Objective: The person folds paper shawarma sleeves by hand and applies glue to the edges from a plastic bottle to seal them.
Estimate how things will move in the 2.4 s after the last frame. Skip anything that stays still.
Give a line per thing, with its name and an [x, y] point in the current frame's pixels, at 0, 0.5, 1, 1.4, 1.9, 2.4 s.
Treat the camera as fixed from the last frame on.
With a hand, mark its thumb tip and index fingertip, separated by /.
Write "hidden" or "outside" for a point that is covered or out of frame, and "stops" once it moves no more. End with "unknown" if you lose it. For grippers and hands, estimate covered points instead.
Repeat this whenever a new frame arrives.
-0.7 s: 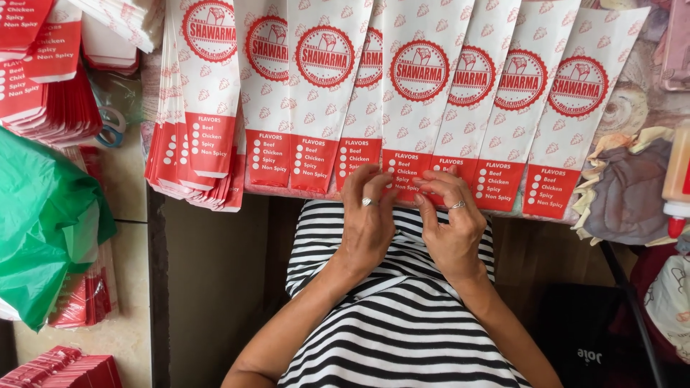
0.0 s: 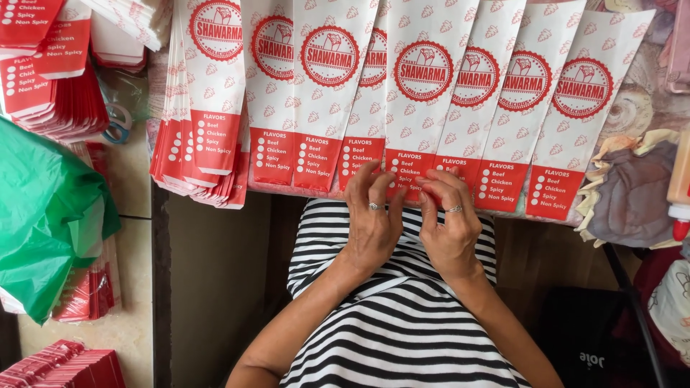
left hand: [397, 186]/[394, 176] [386, 188]/[390, 176] [382, 189]/[391, 176] [345, 193]/[351, 181] [341, 198]/[343, 184] [340, 200]/[344, 194]
right hand: [422, 190]/[422, 184] [419, 192]/[423, 184] [418, 193]/[425, 183] [421, 193]/[427, 180] [363, 198]/[363, 185] [369, 201]/[368, 197]

